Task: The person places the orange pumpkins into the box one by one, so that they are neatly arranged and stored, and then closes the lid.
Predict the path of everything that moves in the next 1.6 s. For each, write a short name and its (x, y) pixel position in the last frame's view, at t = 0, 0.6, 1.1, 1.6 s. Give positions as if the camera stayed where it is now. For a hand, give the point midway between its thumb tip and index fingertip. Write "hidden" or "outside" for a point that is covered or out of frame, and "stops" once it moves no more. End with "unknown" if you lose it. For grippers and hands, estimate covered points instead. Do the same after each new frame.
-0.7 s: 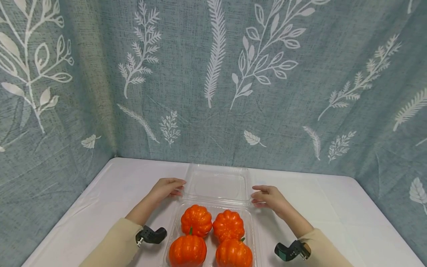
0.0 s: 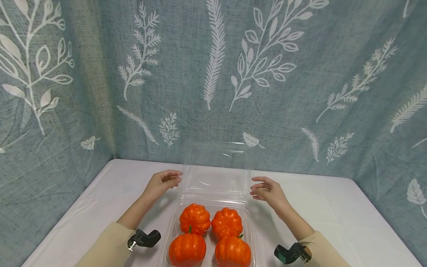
clear plastic clamshell box lid: (217, 170) (218, 170) (216, 187) (214, 218)
left hand: (174, 175) (173, 179) (167, 193) (165, 208)
right hand: (243, 183) (246, 185) (251, 199) (250, 226)

